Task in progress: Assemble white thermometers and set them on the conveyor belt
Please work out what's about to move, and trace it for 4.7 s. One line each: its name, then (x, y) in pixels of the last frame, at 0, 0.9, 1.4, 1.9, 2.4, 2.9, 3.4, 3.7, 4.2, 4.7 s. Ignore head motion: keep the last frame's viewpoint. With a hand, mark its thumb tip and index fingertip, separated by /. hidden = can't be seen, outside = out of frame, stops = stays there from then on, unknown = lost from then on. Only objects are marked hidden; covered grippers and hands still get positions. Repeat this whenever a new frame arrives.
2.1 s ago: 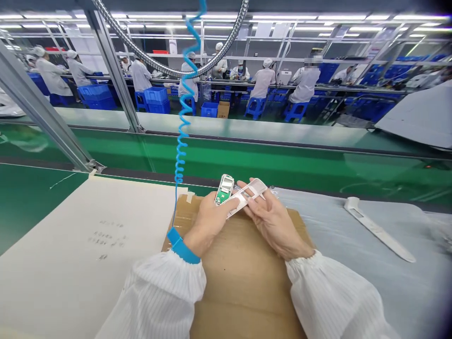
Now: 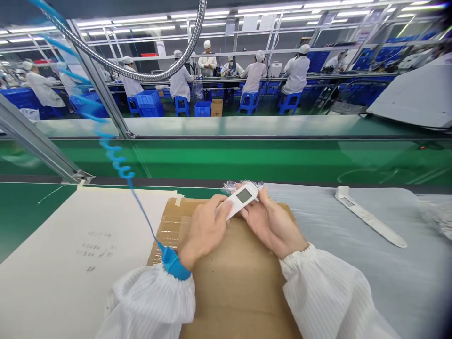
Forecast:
white thermometer body: (239, 200) (194, 172) (185, 155) (171, 159) stops
white thermometer front cover: (239, 201) (194, 172) (185, 155) (171, 159) stops
left hand: (231, 200)/(232, 207) (193, 178)/(194, 176) (192, 172)/(187, 168) (206, 198)/(207, 194) stops
right hand: (263, 180)/(246, 185) (239, 197)/(237, 191) (238, 203)/(240, 191) (234, 205)/(238, 191) (233, 209)/(237, 192) (235, 207)/(236, 192) (235, 205)/(237, 192) (235, 201)/(236, 193) (234, 207)/(237, 193) (235, 206)/(237, 193)

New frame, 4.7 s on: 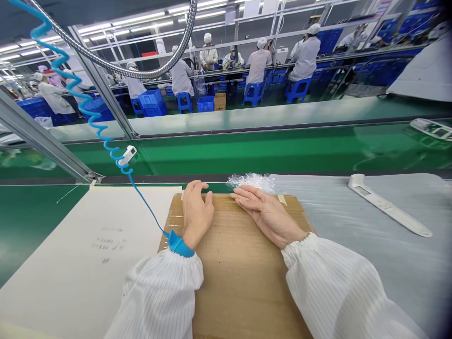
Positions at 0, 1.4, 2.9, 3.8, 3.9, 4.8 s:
left hand: (208, 193)/(209, 188) (208, 192)/(209, 187) (201, 198)/(207, 187) (200, 200)/(209, 190) (200, 200)/(209, 190) (202, 187)/(204, 183)

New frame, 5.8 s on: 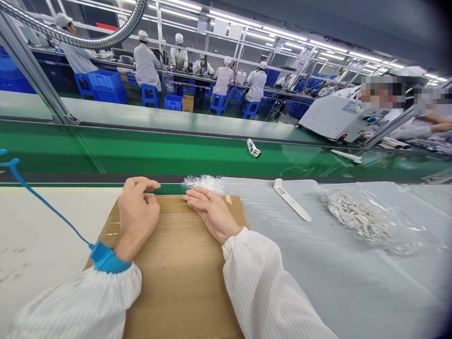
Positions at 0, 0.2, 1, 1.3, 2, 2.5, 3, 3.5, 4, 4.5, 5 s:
white thermometer body: (254, 148) (254, 148) (254, 148) (254, 148) (254, 148) (254, 148) (254, 148) (199, 145) (185, 149) (181, 150) (142, 174)
left hand: (151, 196)/(161, 186) (148, 200)/(160, 189) (152, 198)/(161, 190) (148, 200)/(160, 191) (150, 199)/(161, 191) (152, 198)/(162, 190) (152, 194)/(160, 192) (153, 194)/(159, 193) (156, 190)/(161, 188) (156, 192)/(161, 189) (151, 178)/(156, 182)
right hand: (191, 201)/(196, 189) (191, 202)/(195, 189) (190, 201)/(195, 189) (191, 201)/(195, 188) (190, 202)/(195, 188) (191, 201)/(194, 189) (196, 194)/(199, 183) (206, 155)/(204, 147) (200, 150)/(200, 145) (191, 153)/(190, 148) (160, 179)/(162, 185)

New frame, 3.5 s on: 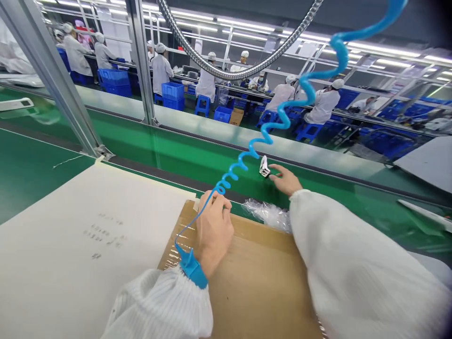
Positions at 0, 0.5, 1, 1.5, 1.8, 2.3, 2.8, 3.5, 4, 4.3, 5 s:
white thermometer body: (265, 167) (252, 169) (242, 167) (215, 187) (239, 203) (262, 225) (236, 197) (250, 211) (249, 211) (256, 206) (316, 261)
white thermometer front cover: (403, 283) (403, 283) (403, 283) (403, 283) (403, 283) (403, 283) (403, 283) (371, 241) (276, 228) (277, 226) (312, 268)
left hand: (222, 210)/(230, 212) (228, 208)/(235, 208) (226, 209)/(233, 208) (225, 194)/(224, 198) (237, 215)/(238, 216) (250, 224)/(249, 232) (238, 198)/(241, 210) (261, 219)/(250, 220) (264, 221)/(251, 225) (250, 212)/(249, 204) (301, 274)/(282, 248)
right hand: (269, 178)/(267, 169) (272, 175)/(270, 169) (253, 172)/(250, 167) (229, 196)/(227, 202) (260, 223)/(253, 220) (279, 226)/(274, 234) (313, 224)/(309, 222) (352, 230)/(352, 218) (282, 226)/(271, 207) (284, 223)/(274, 208) (319, 223)/(312, 238)

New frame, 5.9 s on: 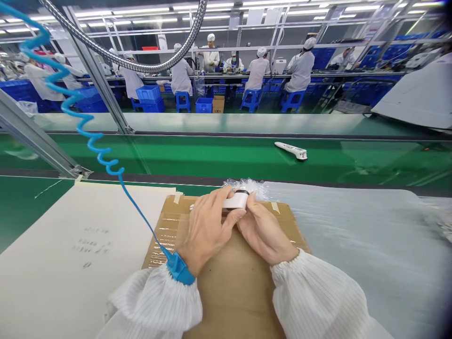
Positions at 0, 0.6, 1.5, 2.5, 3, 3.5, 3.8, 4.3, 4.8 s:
white thermometer body: (233, 201) (233, 202) (185, 156) (177, 149) stops
white thermometer front cover: (233, 206) (232, 202) (185, 156) (177, 149) stops
white thermometer body: (292, 151) (292, 151) (292, 151) (292, 151) (292, 151) (280, 145) hidden (243, 211) (232, 190)
left hand: (239, 208)/(233, 189) (235, 199)/(230, 210) (178, 168)/(182, 163) (199, 173)/(194, 157) unknown
right hand: (248, 187)/(233, 193) (253, 186)/(240, 191) (242, 194)/(244, 190) (248, 188)/(248, 183) (250, 189)/(248, 187) (250, 188)/(247, 186) (249, 189)/(246, 188) (241, 200)/(239, 206) (274, 193)/(272, 192)

